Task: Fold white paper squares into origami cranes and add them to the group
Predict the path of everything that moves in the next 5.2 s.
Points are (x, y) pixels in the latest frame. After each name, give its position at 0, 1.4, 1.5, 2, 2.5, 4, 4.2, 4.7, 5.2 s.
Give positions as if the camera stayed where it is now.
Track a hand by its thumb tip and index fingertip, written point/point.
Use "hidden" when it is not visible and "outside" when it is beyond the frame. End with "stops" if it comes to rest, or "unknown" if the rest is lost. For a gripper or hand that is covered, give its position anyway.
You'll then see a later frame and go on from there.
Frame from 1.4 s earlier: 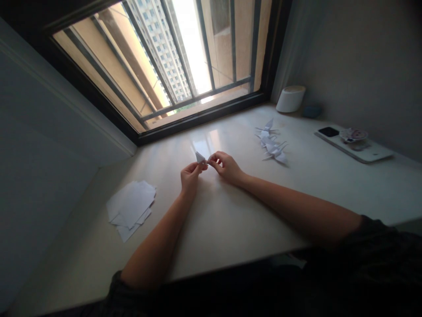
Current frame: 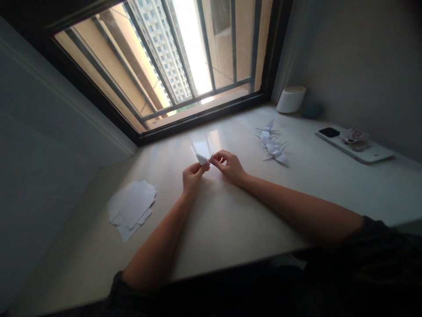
right hand: (210, 160)/(212, 163) (214, 153)/(216, 161) (215, 153)/(216, 160) (214, 155)/(214, 161) stops

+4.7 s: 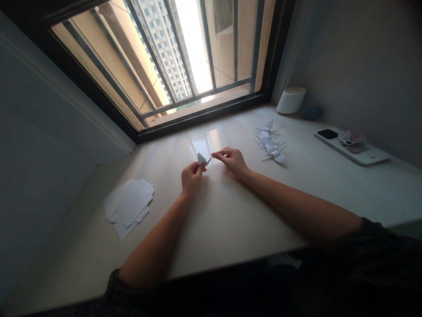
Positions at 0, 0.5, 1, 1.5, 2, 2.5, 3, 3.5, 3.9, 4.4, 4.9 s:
left hand: (205, 163)/(207, 166) (206, 163)/(207, 168) (206, 163)/(206, 168) (211, 166)/(209, 168) (207, 163)/(207, 163) (202, 161)/(203, 159) (202, 161)/(203, 160) (203, 161)/(203, 162) (199, 159)/(198, 161) (204, 162)/(204, 159) (202, 162)/(202, 161)
right hand: (212, 154)/(213, 156) (212, 157)/(214, 161) (213, 153)/(213, 156) (207, 162)/(209, 163) (208, 161)/(211, 158) (207, 166)/(209, 165) (206, 170)/(207, 169) (206, 171)/(208, 170) (207, 165)/(209, 166) stops

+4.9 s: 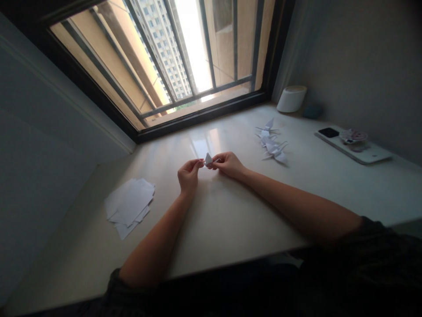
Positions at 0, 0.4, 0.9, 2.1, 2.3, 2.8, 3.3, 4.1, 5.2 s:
right hand: (207, 165)/(207, 165) (206, 163)/(208, 164) (206, 162)/(208, 163) (207, 162)/(209, 165) (207, 162)/(208, 162) (212, 153)/(210, 159) (212, 153)/(210, 159) (211, 159)/(213, 160) (209, 159)/(212, 164)

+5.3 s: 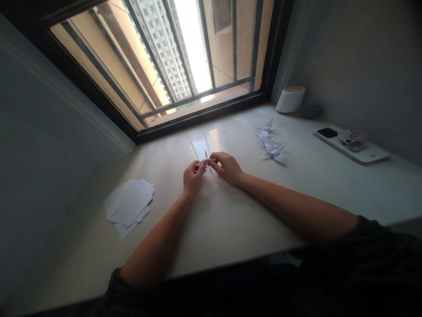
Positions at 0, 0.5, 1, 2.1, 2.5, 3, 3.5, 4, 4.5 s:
right hand: (208, 161)/(211, 166) (209, 158)/(212, 165) (211, 154)/(213, 163) (209, 155)/(212, 165) (209, 154)/(211, 164) (214, 154)/(208, 152) (214, 154)/(207, 151) (213, 160)/(205, 158) (215, 161)/(212, 164)

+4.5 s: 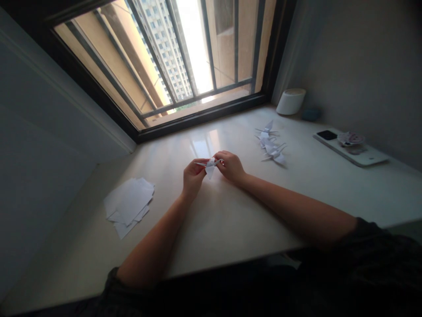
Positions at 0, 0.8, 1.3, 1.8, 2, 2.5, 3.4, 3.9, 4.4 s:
white origami crane: (210, 166) (200, 161) (203, 163) (204, 163) (204, 163) (205, 164) (203, 163) (207, 166) (215, 158)
left hand: (212, 167)/(208, 162) (202, 163)/(197, 155) (204, 165)/(203, 159) (205, 166)/(203, 159) (205, 166)/(203, 159) (205, 165)/(203, 158) (204, 165)/(201, 157) (206, 166)/(204, 158) (210, 166)/(202, 154)
right hand: (216, 161)/(212, 164) (207, 160)/(207, 170) (204, 171)/(205, 171) (204, 172)/(207, 173) (203, 171)/(207, 172) (203, 173)/(204, 171) (212, 156)/(211, 154) (213, 161)/(214, 160) (222, 149)/(225, 151)

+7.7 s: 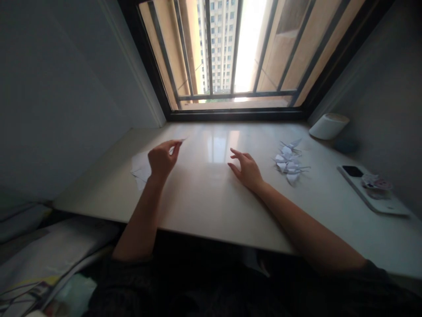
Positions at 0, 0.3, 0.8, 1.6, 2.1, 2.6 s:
white paper square: (173, 146) (223, 155) (228, 153) (228, 153) (226, 157) (226, 161)
left hand: (181, 145)/(180, 143) (224, 165)/(228, 162) (223, 163)/(220, 153) (217, 156)/(214, 158) (220, 160)/(217, 147) (222, 161)/(220, 152)
right hand: (231, 165)/(231, 150) (238, 157)/(235, 148) (240, 155)/(242, 152) (236, 158)/(237, 161) (236, 157)/(235, 159) (233, 160)/(232, 154)

